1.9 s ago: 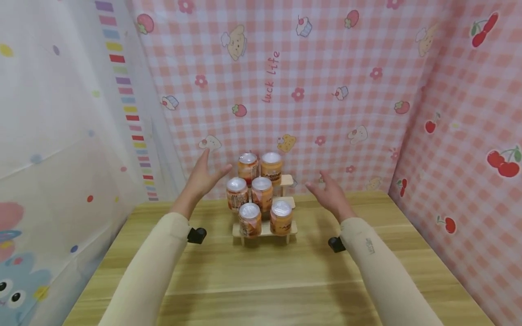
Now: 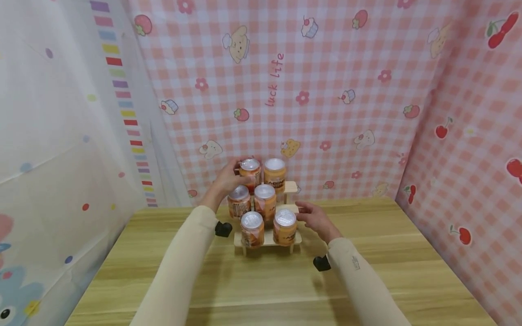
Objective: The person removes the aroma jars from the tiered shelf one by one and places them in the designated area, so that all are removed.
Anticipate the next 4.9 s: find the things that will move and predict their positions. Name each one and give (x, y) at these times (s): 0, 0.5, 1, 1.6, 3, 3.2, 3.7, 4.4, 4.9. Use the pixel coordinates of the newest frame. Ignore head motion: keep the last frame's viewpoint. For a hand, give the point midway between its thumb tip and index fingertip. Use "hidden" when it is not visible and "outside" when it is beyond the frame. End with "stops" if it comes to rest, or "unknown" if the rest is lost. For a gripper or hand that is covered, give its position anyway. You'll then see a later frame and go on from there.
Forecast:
orange can-shaped aroma jar with shiny lid: (250, 173) (250, 169) (217, 158) (176, 208) (232, 269) stops
left hand: (250, 168) (249, 162) (217, 151) (178, 199) (231, 259) (234, 260) (230, 252) (218, 200) (240, 164)

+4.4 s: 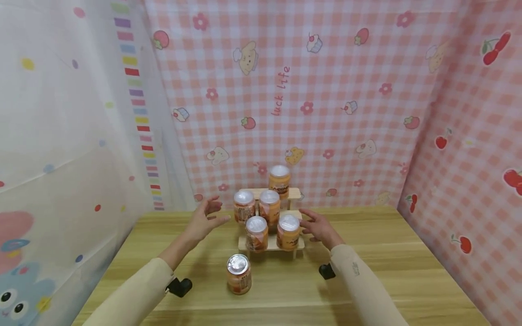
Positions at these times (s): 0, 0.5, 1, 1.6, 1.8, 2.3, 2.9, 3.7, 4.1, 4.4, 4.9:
yellow-orange aroma jar with dark lettering: (279, 180) (279, 180) (279, 180) (279, 181) (280, 181) (277, 171) (240, 160) (208, 202) (205, 235) (205, 260) (214, 275)
left hand: (225, 203) (247, 169) (268, 164) (278, 171) (279, 171) (276, 164) (241, 150) (208, 191) (205, 224) (206, 248) (214, 262)

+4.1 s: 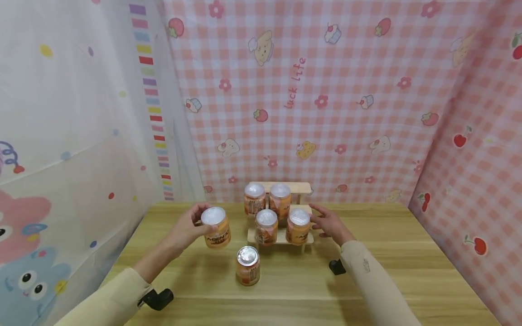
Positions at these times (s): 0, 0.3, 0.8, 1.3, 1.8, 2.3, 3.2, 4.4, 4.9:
yellow-orange aroma jar with dark lettering: (215, 227) (215, 251) (223, 266) stops
peach-orange can-shaped aroma jar: (254, 198) (254, 198) (254, 198) (254, 198) (254, 198) (254, 200) (244, 195) (189, 254) (193, 265)
left hand: (216, 216) (217, 240) (224, 254) (222, 233) (240, 195) (252, 190) (243, 187) (193, 243) (196, 254)

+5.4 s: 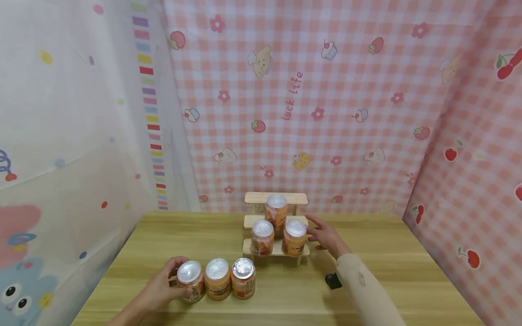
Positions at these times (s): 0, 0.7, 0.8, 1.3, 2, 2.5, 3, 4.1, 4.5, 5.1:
orange can-shaped aroma jar: (277, 211) (277, 211) (277, 211) (277, 211) (277, 211) (276, 211) (277, 211) (280, 189) (283, 202) (282, 268)
left hand: (193, 269) (202, 221) (208, 210) (231, 178) (246, 189) (249, 193) stops
right hand: (302, 219) (302, 218) (303, 218) (313, 213) (286, 194) (277, 199) (274, 202) (276, 180) (281, 193) (278, 255)

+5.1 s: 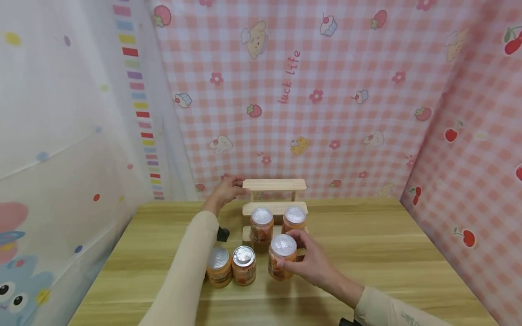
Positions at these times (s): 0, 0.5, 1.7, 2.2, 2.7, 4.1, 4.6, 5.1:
orange can-shaped aroma jar: (282, 256) (275, 263) (271, 267) stops
yellow-orange can-shaped aroma jar: (294, 221) (294, 221) (294, 221) (294, 221) (294, 224) (303, 245) (302, 260) (300, 267)
right hand: (278, 244) (273, 253) (277, 252) (293, 221) (296, 209) (299, 234) (297, 250) (295, 254)

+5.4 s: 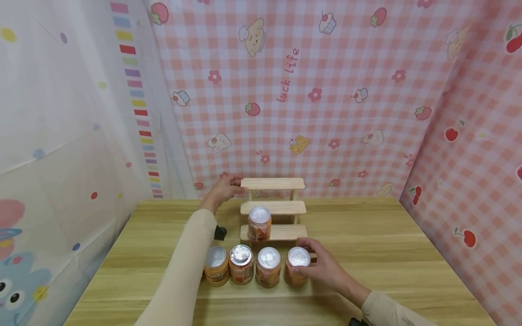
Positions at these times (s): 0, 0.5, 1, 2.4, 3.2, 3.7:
peach-orange can-shaped aroma jar: (259, 224) (259, 224) (259, 224) (273, 214) (310, 221) hidden
right hand: (292, 248) (283, 226) (265, 211) (270, 205) (308, 210) unknown

